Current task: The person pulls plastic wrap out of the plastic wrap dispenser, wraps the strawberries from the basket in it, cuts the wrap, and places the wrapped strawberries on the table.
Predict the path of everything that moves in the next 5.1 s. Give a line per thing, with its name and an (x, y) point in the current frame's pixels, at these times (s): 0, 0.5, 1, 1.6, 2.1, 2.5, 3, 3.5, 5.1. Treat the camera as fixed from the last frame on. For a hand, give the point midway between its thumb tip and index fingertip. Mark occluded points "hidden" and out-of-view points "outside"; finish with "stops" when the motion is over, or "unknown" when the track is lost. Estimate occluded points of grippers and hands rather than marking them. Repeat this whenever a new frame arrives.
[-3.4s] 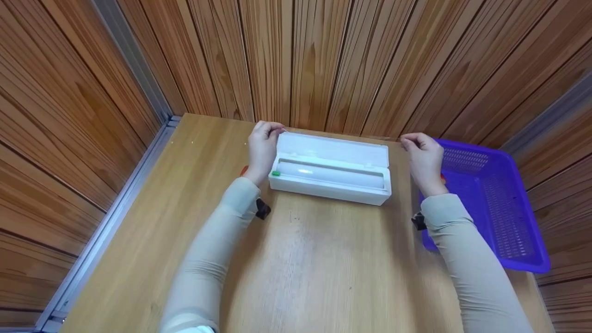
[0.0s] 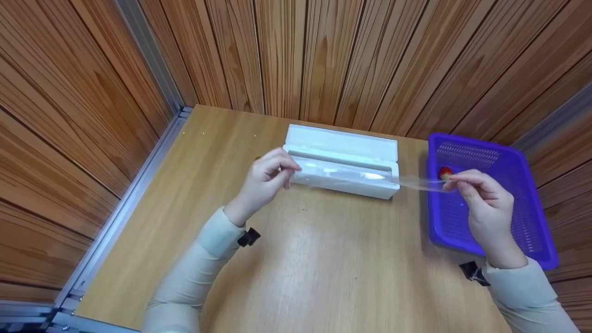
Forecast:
clear plastic wrap sheet: (368, 179) (355, 207) (347, 223) (335, 227) (333, 234) (331, 237) (331, 238) (332, 238) hidden
left hand: (301, 171) (307, 223) (303, 244) (291, 267) (284, 278) (280, 282) (279, 283) (290, 280) unknown
right hand: (460, 181) (438, 216) (412, 247) (386, 280) (380, 293) (379, 299) (377, 302) (374, 306) unknown

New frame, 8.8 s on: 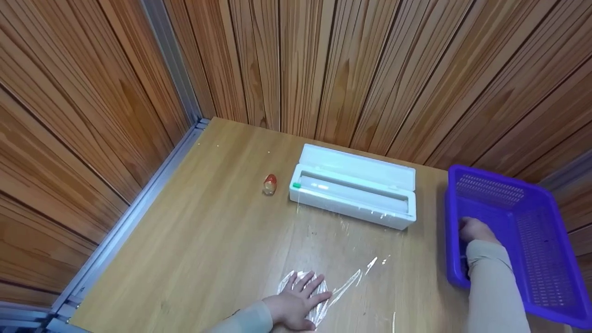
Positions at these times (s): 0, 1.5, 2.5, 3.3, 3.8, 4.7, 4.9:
red strawberry: hidden (377, 232) (341, 298) (341, 299) (340, 299) (341, 290) (341, 288)
left hand: (328, 312) (327, 312) (322, 314) (320, 306) (323, 284) (306, 256) (320, 256)
right hand: (463, 231) (376, 239) (345, 298) (346, 303) (346, 313) (351, 286) (352, 284)

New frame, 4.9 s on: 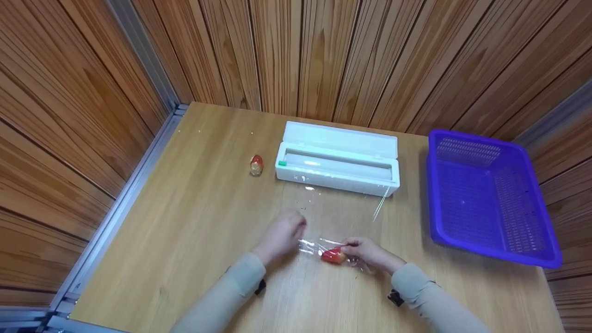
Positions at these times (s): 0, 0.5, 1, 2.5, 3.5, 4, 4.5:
clear plastic wrap sheet: (331, 224) (332, 222) (332, 222) (331, 217) (330, 214) stops
red strawberry: (333, 256) (334, 255) (337, 253) (334, 244) (336, 230) (334, 225) (333, 223)
left hand: (310, 229) (333, 254) (334, 252) (308, 238) (288, 226) (288, 217) (289, 205)
right hand: (343, 252) (345, 249) (362, 251) (342, 242) (342, 231) (343, 224) (344, 222)

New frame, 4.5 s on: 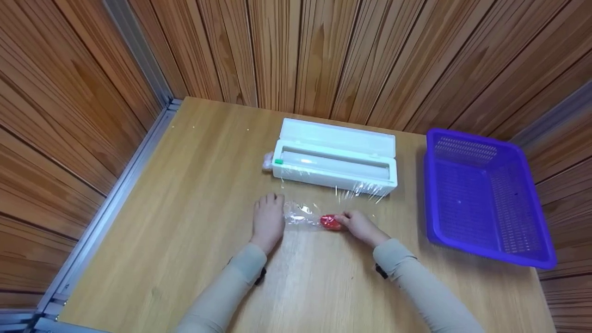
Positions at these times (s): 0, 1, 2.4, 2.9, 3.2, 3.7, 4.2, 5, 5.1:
red strawberry: (330, 222) (334, 222) (336, 221) (335, 218) (335, 217) (334, 217) (331, 214) (332, 209) (331, 208)
left hand: (286, 204) (336, 225) (340, 218) (340, 215) (339, 213) (340, 212) (316, 213) (287, 200) (286, 198)
right hand: (341, 222) (349, 224) (363, 223) (367, 220) (365, 212) (340, 216) (339, 216) (341, 208) (341, 207)

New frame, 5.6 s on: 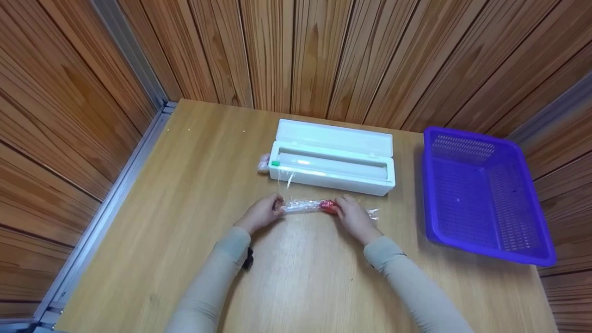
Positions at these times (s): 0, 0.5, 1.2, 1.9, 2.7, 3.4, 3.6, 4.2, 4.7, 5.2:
clear plastic wrap sheet: (321, 203) (317, 200) (318, 194) (314, 196) (312, 190) (287, 183) stops
green cutter slider: (276, 163) (276, 163) (276, 163) (276, 163) (276, 163) (276, 163) (276, 163) (274, 163) (278, 164) (311, 168)
left hand: (288, 207) (281, 203) (280, 194) (272, 185) (289, 167) stops
right hand: (336, 206) (336, 205) (335, 201) (336, 198) (336, 199) (312, 176) (293, 168) (282, 164) (288, 166) (319, 170)

